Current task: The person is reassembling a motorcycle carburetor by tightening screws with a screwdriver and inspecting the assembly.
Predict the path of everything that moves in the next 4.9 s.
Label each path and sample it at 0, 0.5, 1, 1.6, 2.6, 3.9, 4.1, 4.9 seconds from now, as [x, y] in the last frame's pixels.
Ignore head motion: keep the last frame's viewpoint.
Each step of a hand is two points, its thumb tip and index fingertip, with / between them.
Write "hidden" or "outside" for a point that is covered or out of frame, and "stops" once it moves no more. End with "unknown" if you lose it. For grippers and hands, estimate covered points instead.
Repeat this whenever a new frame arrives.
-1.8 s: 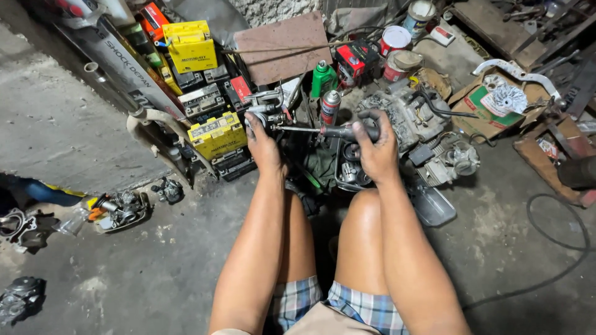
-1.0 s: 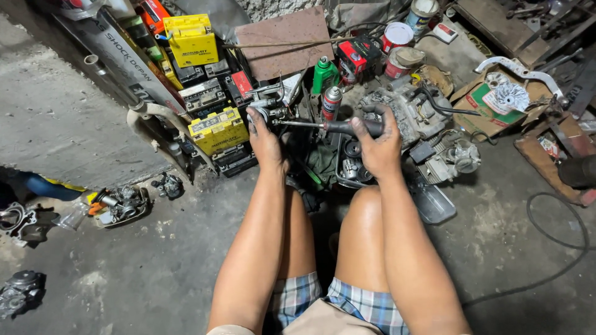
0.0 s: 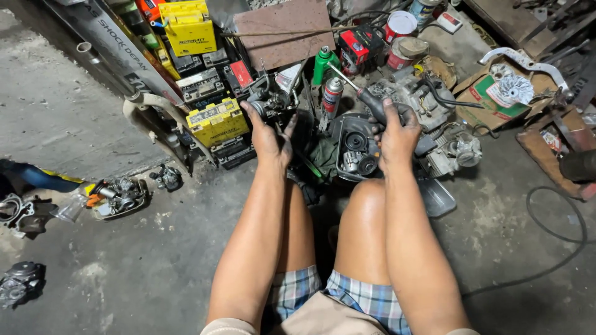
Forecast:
silver motorcycle carburetor: [272, 102] [275, 101] [274, 102] [273, 101] [289, 92] [311, 98] [317, 100] [298, 103]
large black-handled screwdriver: [361, 94] [327, 127] [327, 145] [327, 167] stops
left hand: [241, 95]/[256, 100] [242, 96]/[265, 94] [244, 96]/[263, 93] [244, 96]/[266, 93] [297, 96]/[278, 93] [331, 114]/[291, 95] [334, 117]/[295, 95] [281, 93]/[281, 103]
right hand: [389, 101]/[388, 110] [325, 140]/[344, 121] [313, 157]/[327, 132] [318, 149]/[328, 143] [310, 114]/[309, 117] [331, 114]/[324, 118] [340, 111]/[329, 119] [314, 118]/[315, 103]

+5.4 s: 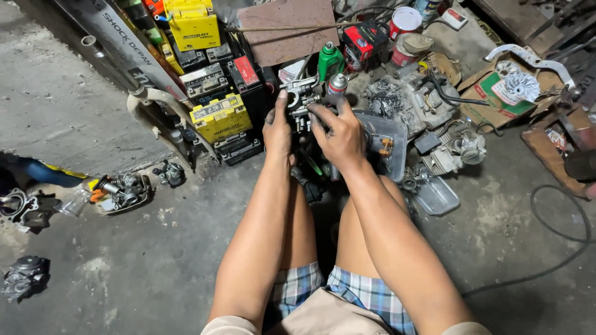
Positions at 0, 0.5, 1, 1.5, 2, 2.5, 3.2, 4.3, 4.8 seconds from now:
silver motorcycle carburetor: [300, 101] [303, 103] [305, 105] [308, 114] [309, 115] [308, 112] [313, 105] [350, 117] [351, 117]
left hand: [285, 91]/[286, 104] [291, 92]/[282, 104] [294, 93]/[287, 105] [305, 97]/[293, 108] [306, 98]/[293, 109] [302, 93]/[292, 106] [297, 90]/[302, 105] [332, 99]/[331, 113] [331, 98]/[330, 113]
right hand: [312, 116]/[309, 107] [320, 120]/[313, 111] [321, 122]/[313, 114] [319, 131]/[321, 125] [319, 132]/[325, 125] [321, 127]/[322, 118] [364, 101]/[359, 106] [392, 133]/[390, 129] [397, 120]/[396, 120]

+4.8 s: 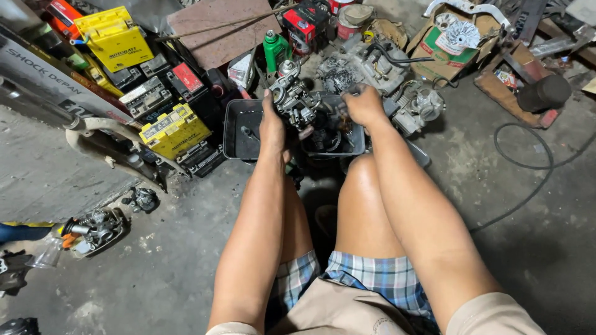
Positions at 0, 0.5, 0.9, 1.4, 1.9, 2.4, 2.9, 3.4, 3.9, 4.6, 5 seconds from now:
silver motorcycle carburetor: [296, 100] [278, 96] [265, 102] [256, 110] [261, 109] [265, 107] [266, 96] [269, 89] [267, 90] [281, 85] [282, 91]
left hand: [268, 86]/[278, 102] [253, 84]/[263, 100] [235, 84]/[256, 98] [227, 95]/[255, 109] [233, 94]/[263, 110] [235, 91]/[267, 107] [247, 87]/[253, 94] [266, 97]/[249, 90] [271, 100]/[241, 87] [270, 98]/[250, 86] [284, 106]/[267, 93]
right hand: [347, 94]/[347, 94] [333, 80]/[330, 88] [288, 95]/[292, 86] [278, 97]/[284, 93] [281, 93]/[288, 93] [289, 88]/[291, 93] [293, 91]/[293, 91] [303, 84]/[301, 82] [290, 98]/[296, 81] [301, 79]/[296, 86] [304, 78]/[288, 86]

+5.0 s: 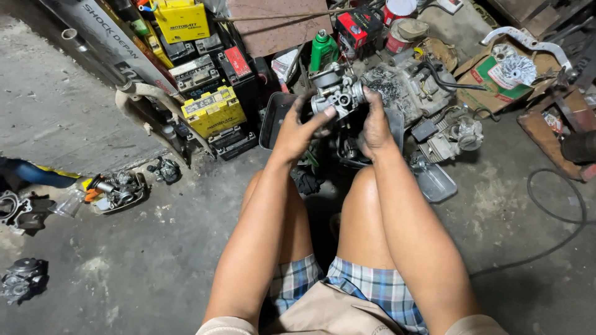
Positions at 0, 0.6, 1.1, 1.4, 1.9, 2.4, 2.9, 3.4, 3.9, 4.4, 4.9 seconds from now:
silver motorcycle carburetor: [335, 93] [340, 91] [325, 87] [324, 92] [321, 93] [320, 90] [323, 88] [328, 85] [345, 81] [351, 83] [345, 86]
left hand: [335, 108]/[317, 92] [343, 121]/[320, 88] [336, 108]/[302, 83] [340, 111]/[303, 83] [337, 117]/[303, 85] [335, 115]/[302, 83] [327, 117]/[306, 84] [334, 116]/[300, 80] [321, 108]/[307, 81] [335, 110]/[320, 84] [322, 108]/[320, 100]
right hand: [363, 84]/[343, 89] [369, 76]/[346, 87] [365, 86]/[365, 84] [351, 92]/[353, 89] [348, 97]/[349, 96] [351, 94]/[349, 94] [311, 113]/[340, 83] [324, 99]/[341, 86] [375, 77]/[359, 87] [383, 78]/[358, 90] [368, 85]/[361, 95]

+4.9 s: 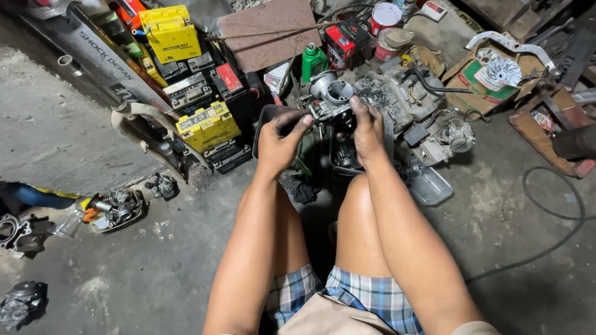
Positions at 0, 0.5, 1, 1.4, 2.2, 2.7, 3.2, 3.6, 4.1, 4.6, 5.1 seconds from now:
silver motorcycle carburetor: [332, 97] [327, 97] [319, 96] [314, 99] [317, 99] [315, 101] [313, 101] [310, 100] [305, 103] stops
left hand: [309, 119]/[308, 112] [304, 114]/[302, 112] [300, 112]/[294, 107] [296, 111]/[291, 106] [290, 111]/[285, 105] [288, 111]/[284, 100] [285, 112]/[283, 102] [286, 112]/[287, 103] [295, 118]/[291, 103] [287, 124]/[294, 104] [296, 120]/[291, 103]
right hand: [354, 95]/[349, 105] [352, 100]/[350, 107] [331, 117]/[348, 87] [323, 125]/[344, 89] [327, 128]/[344, 100] [322, 131]/[339, 94] [326, 133]/[341, 99] [314, 134]/[336, 94] [306, 135]/[333, 90] stops

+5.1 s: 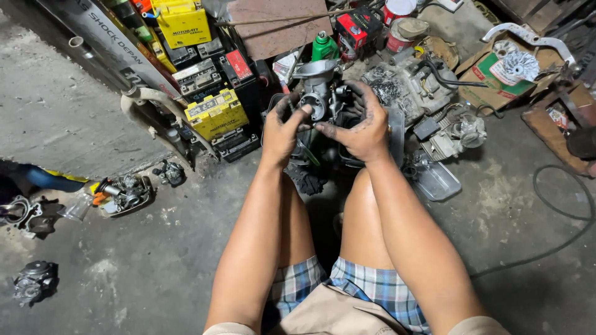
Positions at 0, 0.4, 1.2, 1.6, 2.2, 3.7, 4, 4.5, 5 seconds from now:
silver motorcycle carburetor: [316, 92] [318, 91] [302, 96] [298, 104] [295, 102] [265, 98] stops
slim green-handled screwdriver: [309, 154] [309, 154] [309, 154] [309, 154] [309, 154] [327, 103] [328, 109] [322, 106] [323, 108]
left hand: [307, 110]/[302, 92] [294, 106]/[300, 89] [285, 99]/[281, 87] [274, 90]/[293, 98] [257, 83]/[295, 96] [230, 95]/[272, 102] stops
right hand: [319, 124]/[348, 83] [320, 124]/[351, 81] [309, 128]/[330, 83] [312, 124]/[331, 82] [339, 100]/[342, 86] [332, 112]/[335, 111] [328, 108]/[331, 111] stops

